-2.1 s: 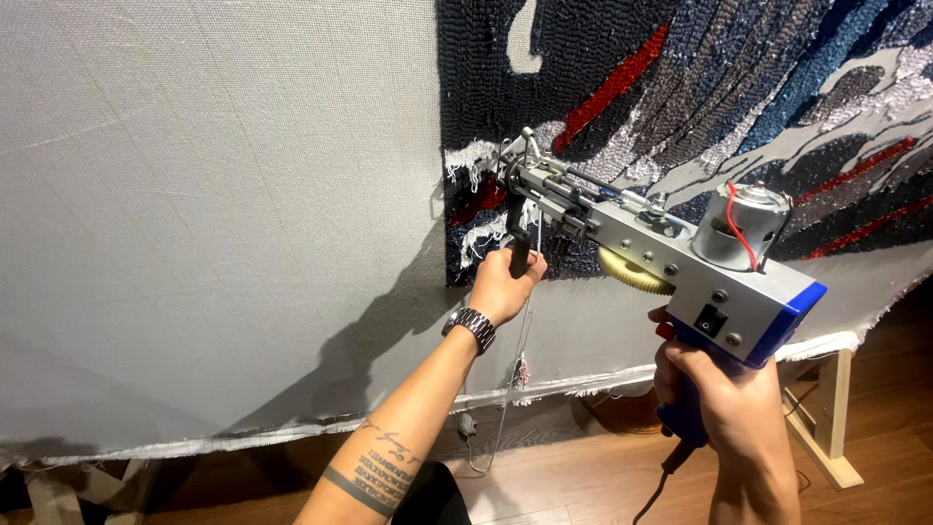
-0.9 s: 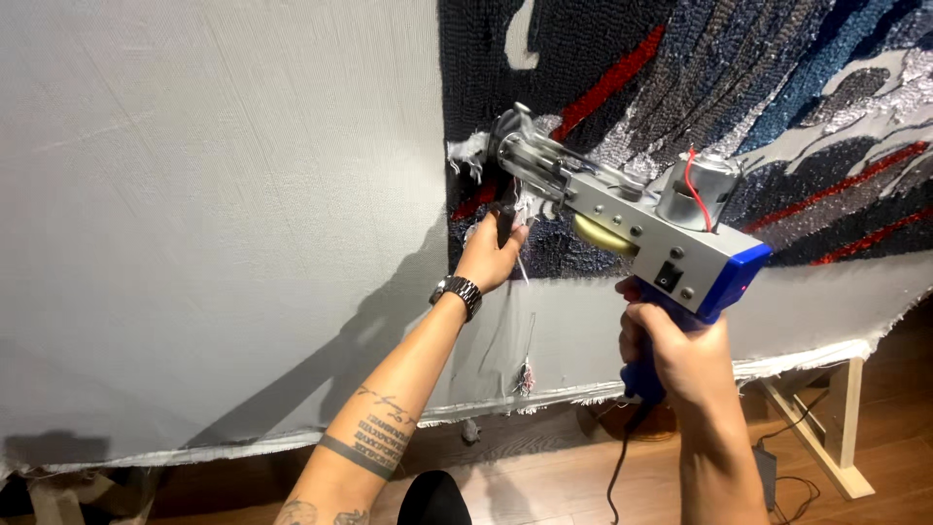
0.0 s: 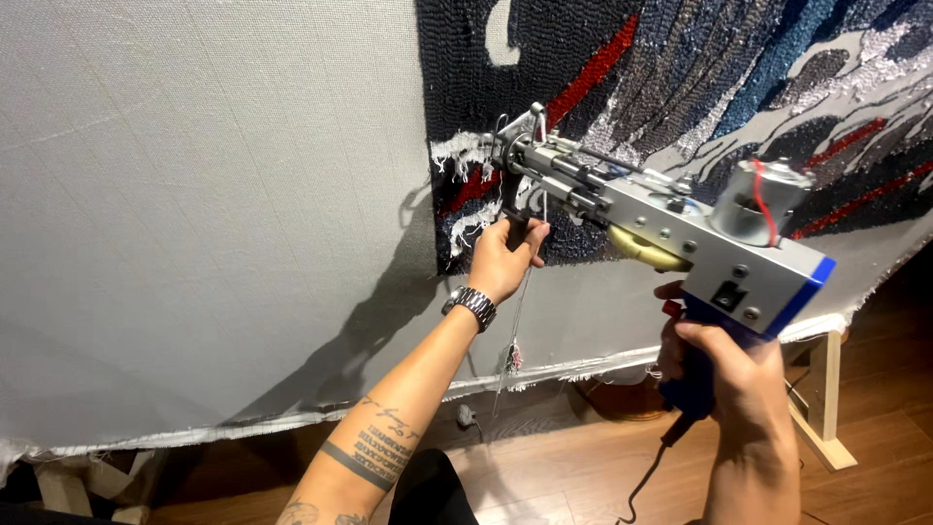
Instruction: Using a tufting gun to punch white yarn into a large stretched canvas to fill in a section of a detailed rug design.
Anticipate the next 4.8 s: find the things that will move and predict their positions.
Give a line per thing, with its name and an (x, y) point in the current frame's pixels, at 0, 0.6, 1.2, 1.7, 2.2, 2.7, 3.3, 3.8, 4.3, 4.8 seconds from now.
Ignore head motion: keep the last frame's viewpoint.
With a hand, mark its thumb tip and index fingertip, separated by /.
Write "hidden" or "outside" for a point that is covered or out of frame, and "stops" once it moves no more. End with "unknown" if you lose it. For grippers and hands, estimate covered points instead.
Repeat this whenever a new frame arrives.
silver and blue tufting gun: (682, 241) (726, 260) (683, 250) (656, 233) (627, 220) (604, 211) (609, 208) (644, 230) (694, 248) (672, 243)
left hand: (546, 227)/(544, 232) (566, 242)/(563, 248) (538, 256)/(538, 256) (527, 251)/(523, 249) (516, 217)/(521, 231) (504, 206)/(508, 224) (498, 205)/(504, 212) (521, 223)/(516, 226) (549, 231)/(541, 238) (534, 248)/(529, 254)
right hand: (678, 323)/(661, 297) (725, 348)/(713, 329) (685, 331)/(660, 306) (656, 310)/(656, 301) (629, 297)/(633, 306) (609, 286)/(605, 289) (611, 279)/(608, 281) (637, 307)/(632, 295) (684, 326)/(662, 304) (672, 322)/(652, 301)

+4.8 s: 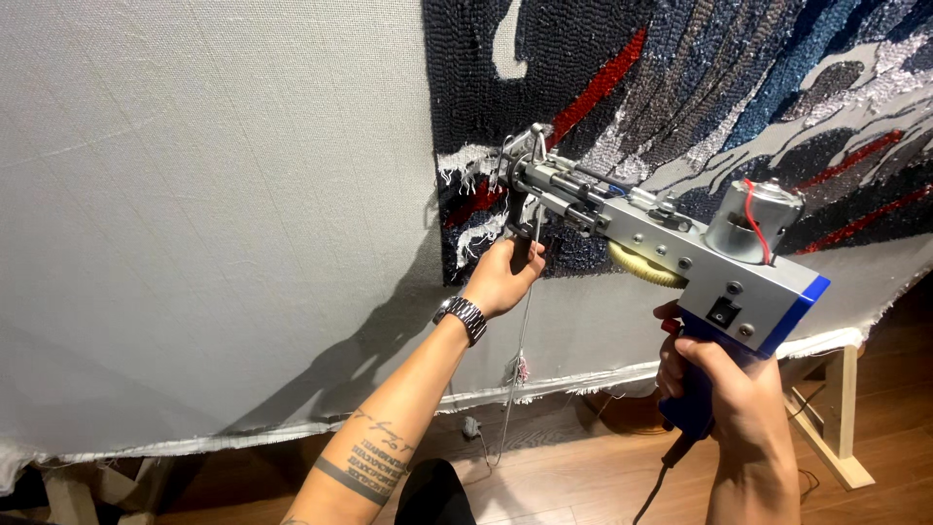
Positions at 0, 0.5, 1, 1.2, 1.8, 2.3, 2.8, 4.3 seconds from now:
silver and blue tufting gun: (679, 257) (664, 244) (618, 220) (615, 227) (624, 221) (656, 238) (701, 264) (609, 220)
left hand: (539, 259)/(534, 266) (536, 255)/(536, 256) (506, 229)/(511, 224) (507, 227)/(511, 225) (516, 220)/(515, 213) (534, 231)/(525, 233) (557, 243)/(548, 246) (514, 220)/(508, 214)
right hand: (680, 338)/(659, 316) (663, 324)/(644, 306) (622, 300)/(617, 292) (617, 309)/(611, 300) (621, 300)/(619, 297) (644, 321)/(645, 319) (690, 347)/(675, 327) (607, 296)/(603, 298)

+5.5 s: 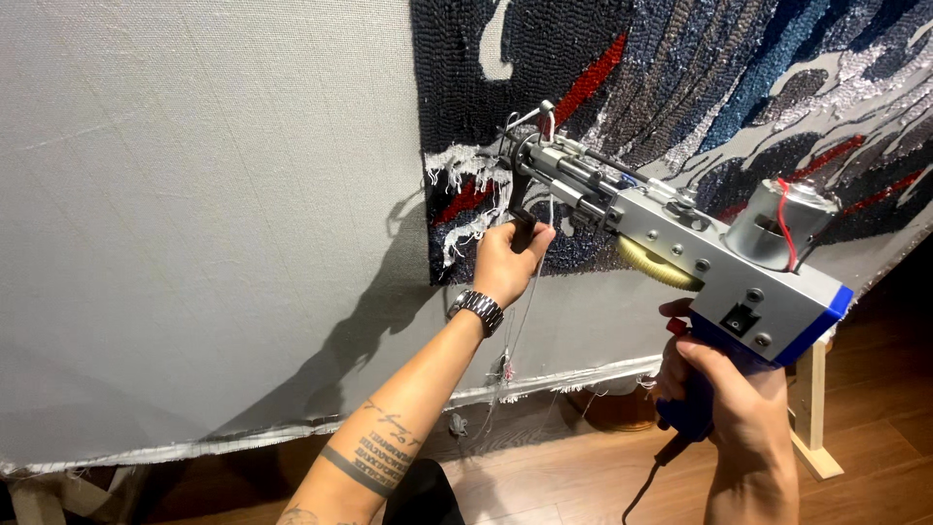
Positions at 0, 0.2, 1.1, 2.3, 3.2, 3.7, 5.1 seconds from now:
silver and blue tufting gun: (695, 260) (681, 256) (650, 247) (606, 229) (617, 233) (665, 248) (643, 239)
left hand: (549, 234)/(548, 234) (545, 239)/(543, 242) (537, 241)/(536, 240) (511, 229)/(510, 225) (509, 226)/(512, 219) (533, 231)/(531, 235) (527, 257)/(523, 255)
right hand: (680, 337)/(661, 314) (671, 334)/(657, 312) (645, 322)/(633, 308) (606, 304)/(603, 298) (613, 304)/(614, 305) (653, 321)/(638, 304) (638, 313)/(627, 300)

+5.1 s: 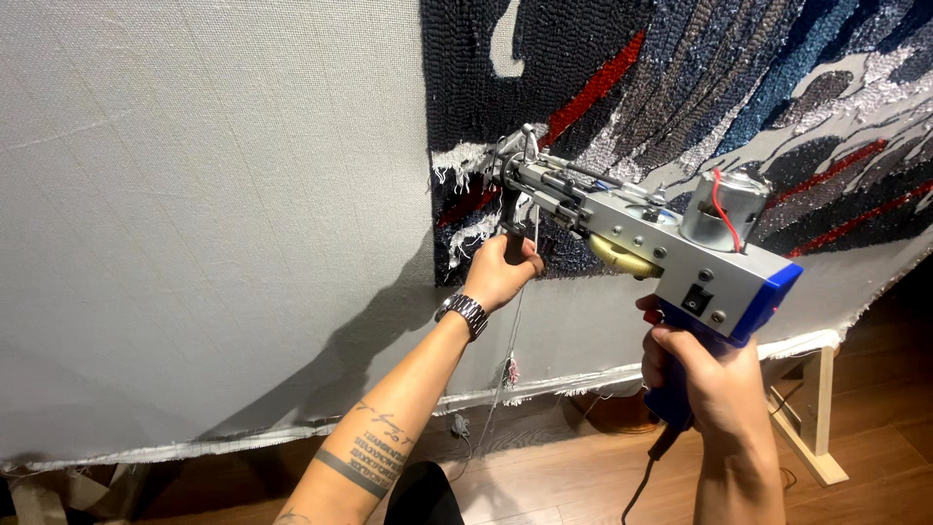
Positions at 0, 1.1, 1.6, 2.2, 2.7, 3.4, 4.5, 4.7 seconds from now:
silver and blue tufting gun: (659, 248) (619, 237) (658, 249) (718, 272) (740, 279) (783, 299) (689, 265) (688, 266)
left hand: (536, 262)/(532, 260) (515, 222)/(511, 220) (542, 226)/(535, 233) (567, 249)/(558, 256) (577, 251)/(567, 259) (601, 260)/(589, 268) (552, 247)/(555, 255) (550, 243)/(553, 249)
right hand: (655, 327)/(643, 312) (630, 318)/(622, 308) (656, 323)/(650, 311) (712, 354)/(697, 328) (732, 361)/(716, 336) (768, 386)/(756, 366) (688, 346)/(668, 325) (685, 343)/(666, 324)

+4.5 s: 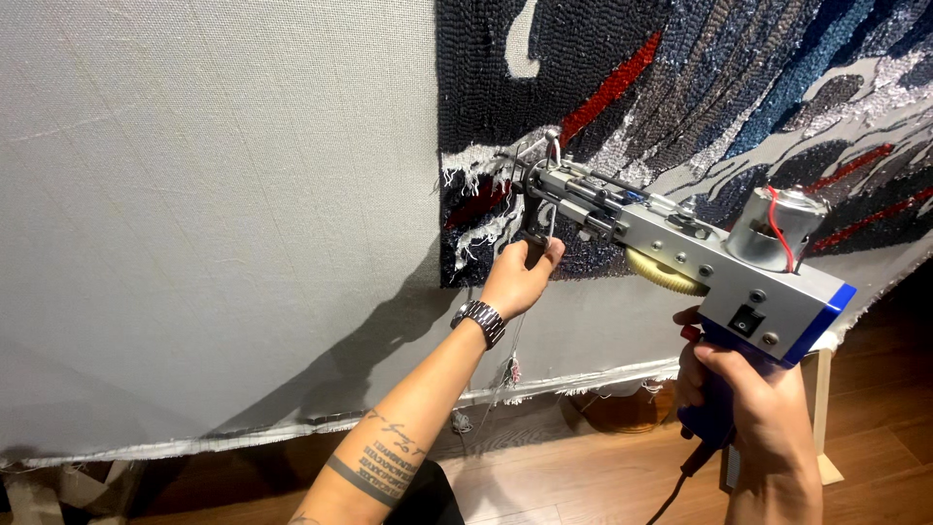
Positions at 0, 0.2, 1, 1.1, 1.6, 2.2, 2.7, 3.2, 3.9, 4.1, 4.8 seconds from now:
silver and blue tufting gun: (700, 264) (699, 265) (665, 244) (659, 240) (621, 234) (631, 235) (651, 239) (662, 246) (618, 227) (647, 246) (729, 301)
left hand: (560, 244)/(561, 253) (558, 241)/(560, 246) (539, 230)/(538, 224) (539, 227)/(536, 224) (521, 219)/(515, 221) (516, 224)/(516, 216) (521, 229)/(526, 228) (536, 229)/(532, 231) (518, 209)/(513, 211) (532, 221)/(531, 224) (578, 250)/(572, 261)
right hand: (699, 345)/(678, 324) (697, 342)/(676, 323) (667, 320)/(653, 307) (664, 318)/(650, 304) (634, 308)/(639, 314) (637, 312)/(631, 309) (646, 317)/(639, 303) (656, 327)/(656, 329) (625, 310)/(619, 304) (650, 328)/(644, 328) (718, 384)/(695, 353)

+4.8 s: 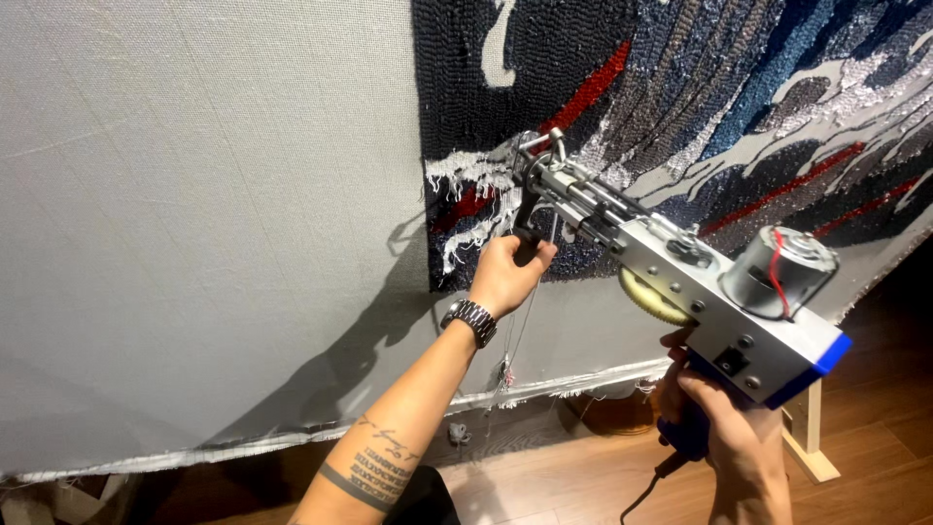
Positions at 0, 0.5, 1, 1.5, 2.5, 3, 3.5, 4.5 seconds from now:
silver and blue tufting gun: (694, 292) (662, 280) (653, 265) (627, 249) (629, 246) (684, 281) (692, 290) (655, 264)
left hand: (553, 247)/(548, 259) (531, 267)/(534, 268) (528, 254)/(527, 268) (517, 235)/(515, 237) (514, 227)/(513, 232) (545, 240)/(545, 253) (547, 253)/(550, 266) (532, 263)/(530, 262)
right hand: (684, 370)/(664, 342) (660, 354)/(647, 335) (652, 340)/(635, 322) (635, 325)/(628, 329) (627, 320)/(620, 308) (680, 357)/(661, 332) (687, 367)/(670, 342) (655, 337)/(640, 318)

